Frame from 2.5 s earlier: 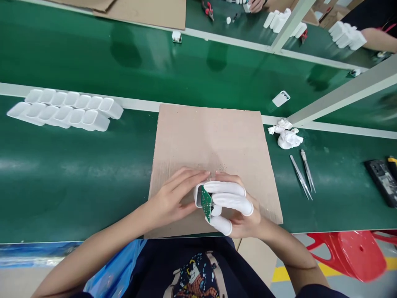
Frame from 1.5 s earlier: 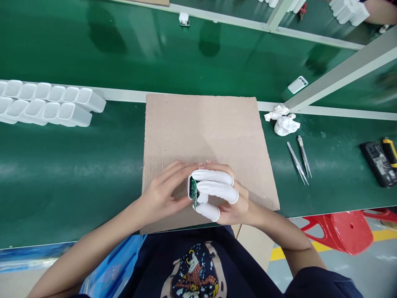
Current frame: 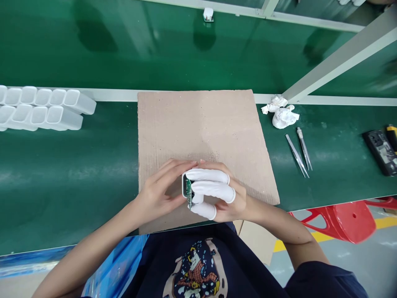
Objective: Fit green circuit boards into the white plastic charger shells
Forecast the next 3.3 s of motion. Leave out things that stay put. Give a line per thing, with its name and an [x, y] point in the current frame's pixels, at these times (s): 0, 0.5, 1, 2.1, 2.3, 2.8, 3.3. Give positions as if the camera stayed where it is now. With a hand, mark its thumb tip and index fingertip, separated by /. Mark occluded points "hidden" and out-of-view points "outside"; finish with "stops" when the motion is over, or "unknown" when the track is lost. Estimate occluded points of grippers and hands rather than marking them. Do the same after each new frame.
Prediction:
white plastic charger shell: [187, 185] [187, 184] [188, 192] [188, 196] [188, 196] [187, 198] [184, 196]
green circuit board with white top: [189, 192] [188, 189] [184, 184] [183, 184] [182, 186] [181, 189] [186, 194]
left hand: [192, 185]/[202, 164] [191, 184]/[201, 165] [189, 208]/[209, 189] [184, 203]/[207, 199] [186, 203]/[205, 199] [185, 208]/[205, 199] [178, 218]/[205, 186]
right hand: [193, 203]/[192, 190] [190, 198]/[189, 187] [186, 214]/[185, 167] [186, 205]/[184, 178] [185, 207]/[183, 180] [185, 211]/[183, 187] [192, 220]/[190, 185]

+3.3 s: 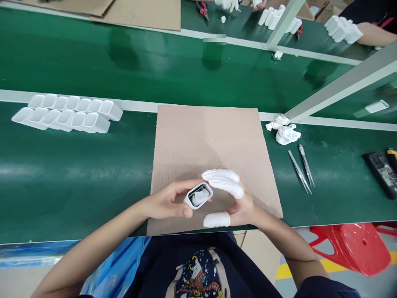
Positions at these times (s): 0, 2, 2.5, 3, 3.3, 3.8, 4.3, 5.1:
white plastic charger shell: [198, 197] hidden hidden [190, 192] [196, 186] [197, 188] [198, 181] [198, 185]
green circuit board with white top: [200, 195] [188, 184] [190, 188] [190, 188] [197, 185] [199, 187] [200, 181] [201, 185]
right hand: [205, 219]/[207, 186] [192, 196]/[192, 184] [193, 199]/[194, 189] [192, 197]/[194, 187] [211, 188]/[212, 177] [208, 196]/[202, 185] [215, 179]/[210, 174] [203, 195]/[199, 183]

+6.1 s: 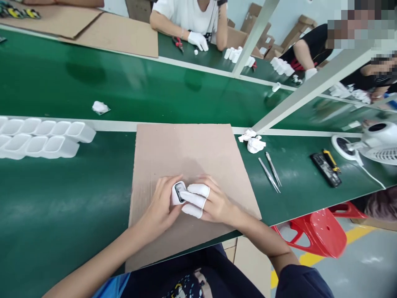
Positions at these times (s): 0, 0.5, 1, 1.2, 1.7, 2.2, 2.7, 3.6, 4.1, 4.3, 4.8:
white plastic charger shell: [179, 194] [175, 186] [174, 195] [175, 197] [180, 201] [179, 201] [180, 200] stops
green circuit board with white top: [181, 192] [176, 181] [174, 194] [176, 196] [181, 201] [180, 200] [181, 200] stops
long metal tweezers: [269, 175] [266, 170] [253, 166] [217, 183] [224, 191] [230, 200] [236, 208] stops
left hand: [180, 197]/[185, 178] [180, 189]/[181, 178] [178, 199]/[178, 189] [179, 202]/[179, 191] [186, 208]/[186, 195] [185, 207]/[184, 195] [186, 207]/[184, 194] stops
right hand: [188, 207]/[183, 197] [272, 177]/[268, 176] [253, 168]/[244, 160] [218, 174]/[216, 175] unknown

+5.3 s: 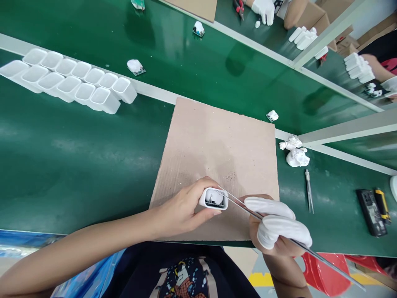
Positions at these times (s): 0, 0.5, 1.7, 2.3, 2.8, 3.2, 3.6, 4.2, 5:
white plastic charger shell: [214, 199] [215, 200] [208, 195] [194, 178] [196, 171] [198, 170] [202, 169] [212, 188] [215, 194]
green circuit board with white top: [215, 199] [216, 200] [213, 197] [198, 181] [197, 173] [198, 172] [198, 175] [208, 198] [213, 199]
long metal tweezers: [289, 238] [288, 237] [324, 252] [229, 194] stops
green circuit board with white top: [272, 116] [272, 116] [272, 116] [289, 112] [298, 110] [199, 150] [209, 160] stops
green circuit board with white top: [135, 67] [135, 67] [135, 67] [135, 67] [135, 67] [135, 67] [232, 102] [228, 152] [228, 152]
left hand: [218, 210]/[222, 192] [218, 210]/[222, 193] [214, 207]/[219, 193] [205, 187]/[203, 174] [202, 179]/[203, 170] [201, 179]/[203, 167] [203, 184]/[204, 172] [215, 209]/[215, 191] [215, 207]/[222, 194]
right hand: [257, 227]/[260, 232] [254, 225]/[258, 232] [274, 224]/[265, 208] [307, 97]/[312, 94] [276, 98]/[282, 92] [206, 162]/[204, 159] [226, 104]/[230, 101] [223, 215]/[227, 198] [217, 214]/[210, 201]

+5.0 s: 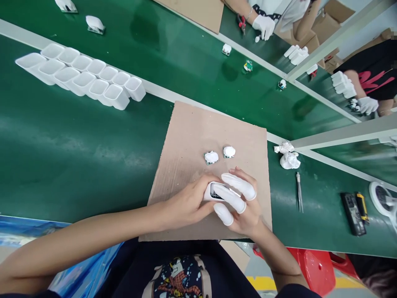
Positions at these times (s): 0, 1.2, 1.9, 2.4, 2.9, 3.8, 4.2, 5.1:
white plastic charger shell: [214, 191] [214, 199] [216, 197] [215, 191] [212, 174] [280, 115] stops
green circuit board with white top: [216, 191] [223, 199] [223, 197] [223, 190] hidden hidden hidden hidden
green circuit board with white top: [95, 25] [95, 25] [95, 25] [95, 25] [95, 25] [197, 77] [191, 147] [196, 149]
green circuit board with white top: [66, 5] [66, 5] [66, 5] [66, 5] [66, 5] [66, 5] [66, 5] [210, 63]
white plastic charger shell: [135, 89] [135, 89] [135, 89] [135, 89] [135, 89] [140, 91] [165, 108] [161, 110]
left hand: [217, 199]/[224, 187] [217, 209]/[220, 200] [221, 210]/[222, 200] [218, 202]/[217, 195] [218, 185]/[214, 162] [145, 99]/[146, 87] [169, 113]/[169, 102] [168, 119]/[168, 104]
right hand: [220, 203]/[216, 190] [227, 191]/[223, 196] [254, 191]/[242, 197] [223, 202]/[222, 180] [220, 171]/[220, 162] [188, 77]/[189, 69] [196, 152]/[185, 144] [203, 80]/[204, 74]

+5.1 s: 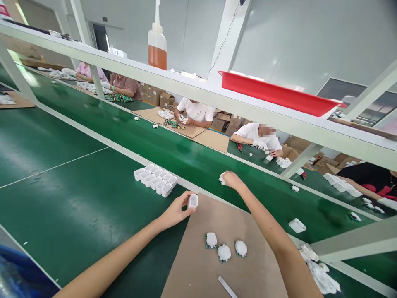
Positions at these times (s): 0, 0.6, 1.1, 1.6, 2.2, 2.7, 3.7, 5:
green circuit board with white top: [223, 179] [264, 269] [266, 269] [255, 282] [251, 289] [249, 283] [242, 272] [243, 274]
white plastic charger shell: [193, 202] [212, 244] [221, 258] outside outside outside [231, 293] [229, 297]
left hand: [196, 209]/[197, 198] [228, 258]/[215, 245] [224, 275]/[228, 245] outside/[238, 280] outside/[241, 284] outside/[240, 279] outside/[240, 276] outside/[246, 276]
right hand: [218, 180]/[219, 176] [254, 267]/[247, 248] [251, 282]/[248, 258] outside/[245, 288] outside/[242, 295] outside/[242, 287] outside outside

